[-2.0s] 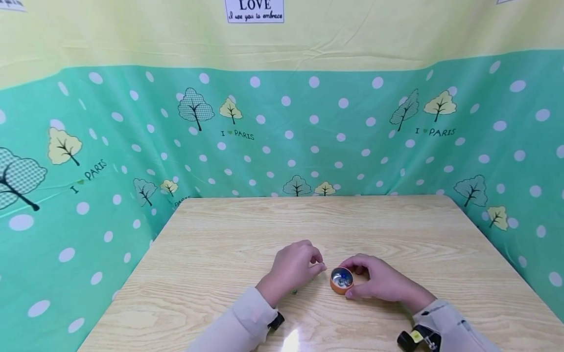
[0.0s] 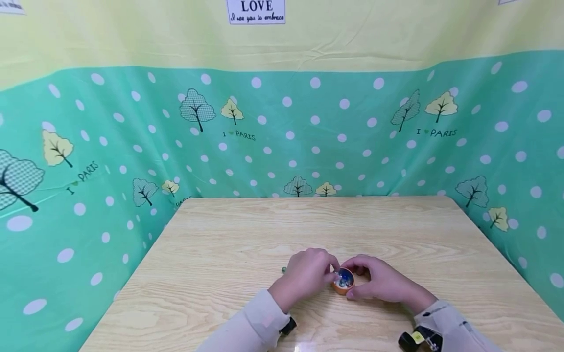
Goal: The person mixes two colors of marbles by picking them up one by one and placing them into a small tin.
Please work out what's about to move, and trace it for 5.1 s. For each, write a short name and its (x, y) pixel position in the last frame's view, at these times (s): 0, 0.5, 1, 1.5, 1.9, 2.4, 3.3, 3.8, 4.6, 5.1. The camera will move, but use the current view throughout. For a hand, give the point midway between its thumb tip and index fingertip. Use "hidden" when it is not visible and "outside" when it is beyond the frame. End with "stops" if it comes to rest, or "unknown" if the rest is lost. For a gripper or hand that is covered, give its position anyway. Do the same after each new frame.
left hand: (337, 277) (336, 278) (331, 277) (324, 275) (316, 274) (308, 271) (288, 266) (283, 271) stops

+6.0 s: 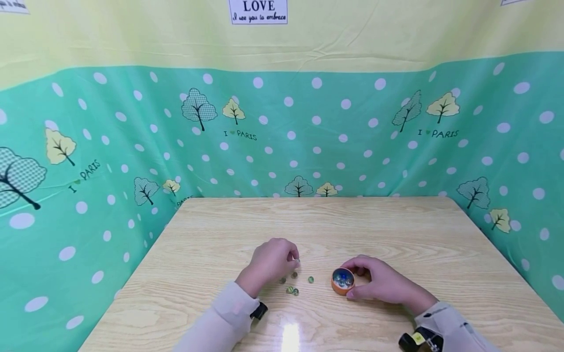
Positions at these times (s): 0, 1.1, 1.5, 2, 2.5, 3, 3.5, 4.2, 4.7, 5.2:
green glass marble: (298, 262) (313, 267) (320, 267) (327, 268) (335, 269) (338, 270) (339, 272) (339, 274) hidden hidden
left hand: (295, 266) (310, 271) (317, 272) (324, 272) (333, 272) (336, 273) (337, 275) (337, 277) (337, 276) (332, 277)

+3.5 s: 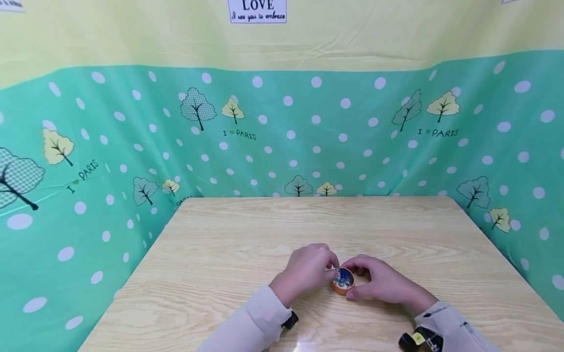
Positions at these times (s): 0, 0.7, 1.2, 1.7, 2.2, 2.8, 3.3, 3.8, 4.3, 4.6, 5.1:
left hand: (337, 275) (337, 277) (336, 276) (332, 277) (327, 275) (319, 278) (313, 283) (310, 285) (306, 286) (306, 285) (311, 280)

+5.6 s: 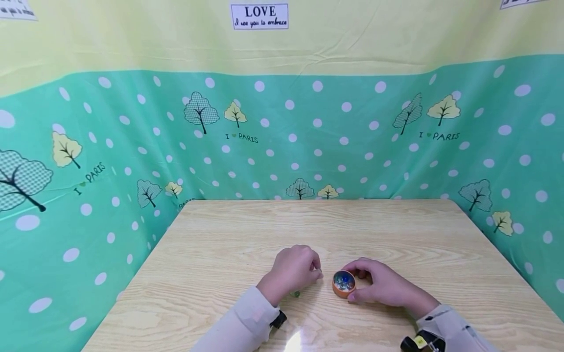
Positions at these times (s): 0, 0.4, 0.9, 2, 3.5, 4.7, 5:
green glass marble: (321, 273) (324, 271) (327, 270) (337, 274) (338, 277) hidden hidden
left hand: (317, 277) (321, 274) (325, 273) (336, 278) (337, 280) (326, 278) (320, 277)

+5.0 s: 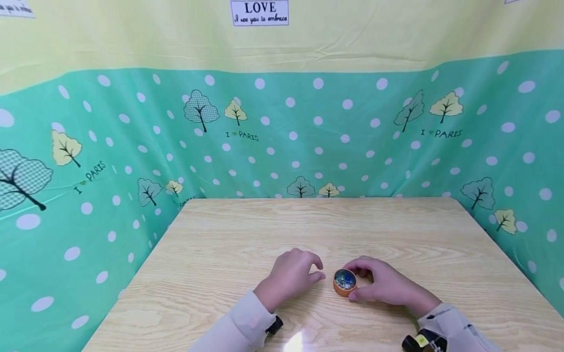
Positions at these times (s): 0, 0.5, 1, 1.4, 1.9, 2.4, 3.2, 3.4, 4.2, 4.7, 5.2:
dark green glass marble: hidden hidden hidden (297, 276) (297, 276) (297, 278) (298, 276) (301, 274) (317, 266) (326, 268) (331, 268)
left hand: (321, 276) (311, 274) (299, 274) (294, 275) (294, 278) (295, 283) (296, 281) (298, 278) (314, 271) (322, 271) (328, 272)

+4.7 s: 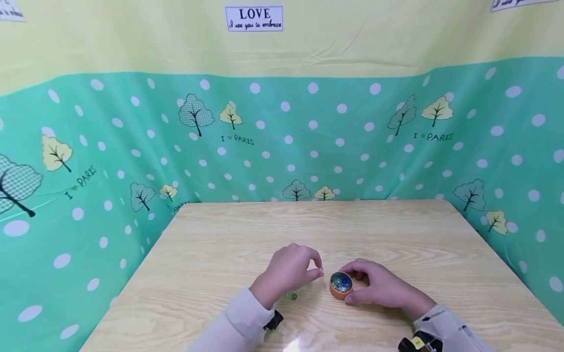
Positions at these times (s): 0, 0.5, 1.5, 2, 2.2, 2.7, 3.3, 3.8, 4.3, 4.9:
dark green glass marble: (322, 271) (327, 271) (335, 279) (336, 280) (336, 280) (336, 281) hidden hidden hidden hidden
left hand: (318, 274) (325, 275) (333, 283) (335, 284) (335, 284) (335, 285) (335, 286) (327, 283) (324, 284) (315, 284)

